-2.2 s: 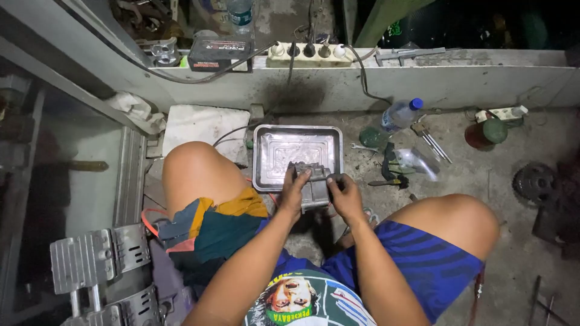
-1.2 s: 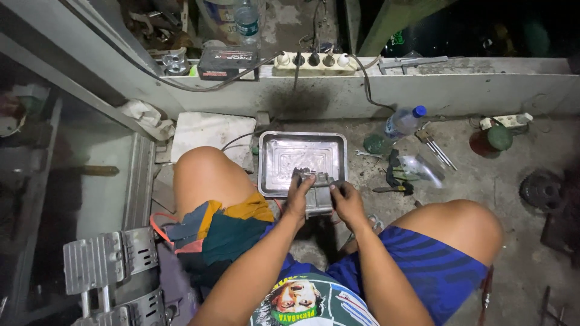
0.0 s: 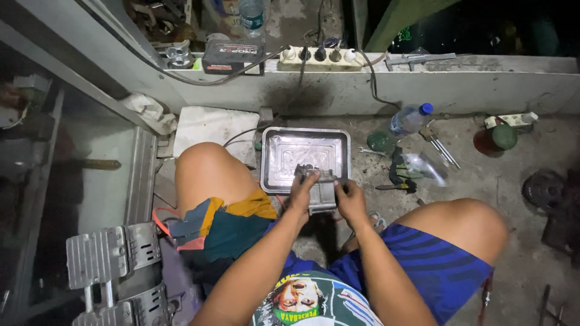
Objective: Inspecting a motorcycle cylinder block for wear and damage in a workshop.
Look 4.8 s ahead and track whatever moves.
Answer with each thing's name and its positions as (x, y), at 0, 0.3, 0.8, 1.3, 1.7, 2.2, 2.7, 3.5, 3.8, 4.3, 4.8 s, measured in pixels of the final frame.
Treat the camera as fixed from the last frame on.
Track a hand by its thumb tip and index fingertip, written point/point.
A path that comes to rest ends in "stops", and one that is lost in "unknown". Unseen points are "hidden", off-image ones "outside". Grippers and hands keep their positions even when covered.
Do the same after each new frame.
left hand: (323, 176)/(309, 170) (318, 172)/(311, 169) (324, 174)/(312, 173) (321, 171)/(309, 171) (318, 168)/(310, 170) (323, 174)/(313, 176) (312, 168)/(308, 173) stops

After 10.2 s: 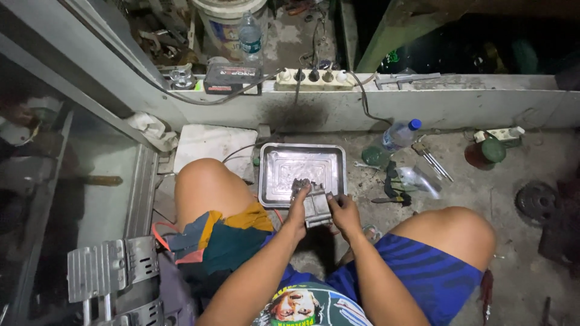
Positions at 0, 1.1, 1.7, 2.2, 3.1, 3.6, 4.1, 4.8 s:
silver motorcycle cylinder block: (316, 206) (323, 218) (349, 230) (381, 141) (363, 117) (365, 120) (362, 115) (368, 127)
dark gray sandpaper piece: (338, 199) (343, 205) (367, 209) (408, 130) (385, 116) (391, 114) (386, 106) (392, 116)
left hand: (311, 184)/(305, 184) (309, 193)/(312, 191) (338, 192)/(336, 194) (387, 95)/(373, 111) (354, 79)/(367, 92) (357, 89)/(361, 95) (352, 81)/(364, 92) (359, 92)/(375, 104)
right hand: (330, 198)/(329, 202) (339, 207)/(335, 205) (356, 206)/(355, 218) (396, 129)/(392, 147) (382, 120)/(381, 124) (388, 117)/(385, 117) (383, 110)/(374, 108) (389, 121)/(386, 133)

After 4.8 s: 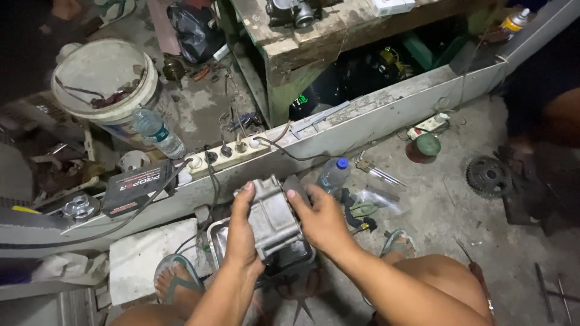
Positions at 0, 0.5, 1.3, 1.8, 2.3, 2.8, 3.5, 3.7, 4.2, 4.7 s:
silver motorcycle cylinder block: (273, 217) (272, 210) (272, 207) (280, 209) (267, 216) (272, 223) (273, 223) (288, 228) (287, 220) (290, 221)
dark gray sandpaper piece: (295, 188) (300, 193) (305, 197) (343, 161) (323, 181) (311, 192) (316, 182) (318, 174) stops
left hand: (247, 189)/(272, 187) (254, 173)/(272, 180) (248, 173)/(265, 173) (272, 224)/(252, 169) (288, 272)/(213, 180) (301, 277)/(218, 191) (303, 273)/(223, 190) (320, 287)/(244, 200) (316, 268)/(241, 186) (321, 270)/(247, 189)
right hand: (293, 196)/(298, 205) (293, 197)/(301, 196) (292, 198)/(294, 204) (349, 151)/(339, 159) (328, 196)/(325, 170) (306, 203)/(303, 207) (316, 197)/(301, 191) (320, 184)/(312, 204) (323, 185)/(308, 187) (323, 185)/(312, 185)

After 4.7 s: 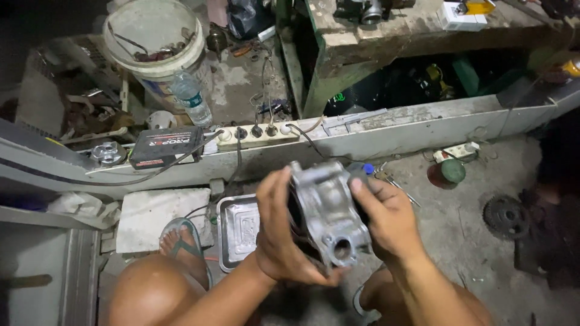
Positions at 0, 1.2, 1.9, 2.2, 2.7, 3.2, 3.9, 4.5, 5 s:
silver motorcycle cylinder block: (328, 216) (341, 216) (295, 206) (308, 208) (305, 203) (307, 205) (298, 187) (294, 188) (294, 190)
dark gray sandpaper piece: (357, 176) hidden (327, 196) (333, 186) (330, 190) (332, 191) (323, 178) stops
left hand: (349, 271)/(291, 173) (335, 270)/(331, 197) (268, 177)/(294, 182) (290, 180)/(304, 193) (287, 177)/(306, 184) (289, 176)/(311, 182) (262, 157)/(292, 163) (260, 143)/(290, 158) (265, 147)/(295, 161)
right hand: (358, 187)/(345, 184) (364, 173)/(353, 180) (320, 201)/(319, 202) (328, 186)/(322, 201) (325, 190)/(324, 203) (327, 190)/(330, 212) (320, 183)/(315, 191) (315, 186)/(317, 194) (317, 179)/(316, 191)

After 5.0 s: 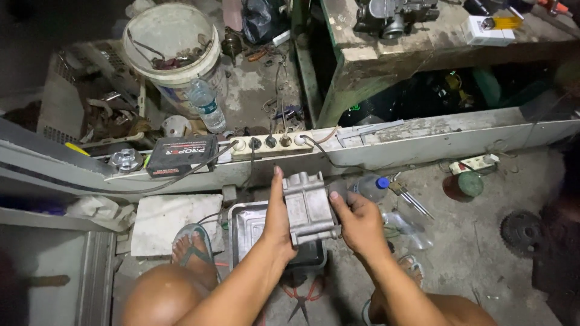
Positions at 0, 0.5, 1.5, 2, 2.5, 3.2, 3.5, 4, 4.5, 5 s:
dark gray sandpaper piece: (338, 194) (339, 202) (341, 199) (343, 197) (344, 196) (345, 207) (339, 201) (347, 204) (352, 206) (374, 188)
left hand: (281, 163)/(310, 176) (274, 159)/(305, 172) (283, 161)/(307, 176) (289, 164)/(315, 181) (286, 165)/(313, 179) (282, 163)/(310, 177) (283, 163)/(312, 179) (279, 164)/(314, 175) (299, 173)/(322, 183) (302, 169)/(316, 176)
right hand: (332, 196)/(331, 208) (335, 201)/(334, 210) (332, 205)/(333, 215) (343, 209)/(342, 221) (331, 201)/(339, 223) (329, 212)/(331, 216) (334, 204)/(334, 210) (340, 207)/(333, 208) (345, 207)/(342, 213) (368, 183)/(373, 180)

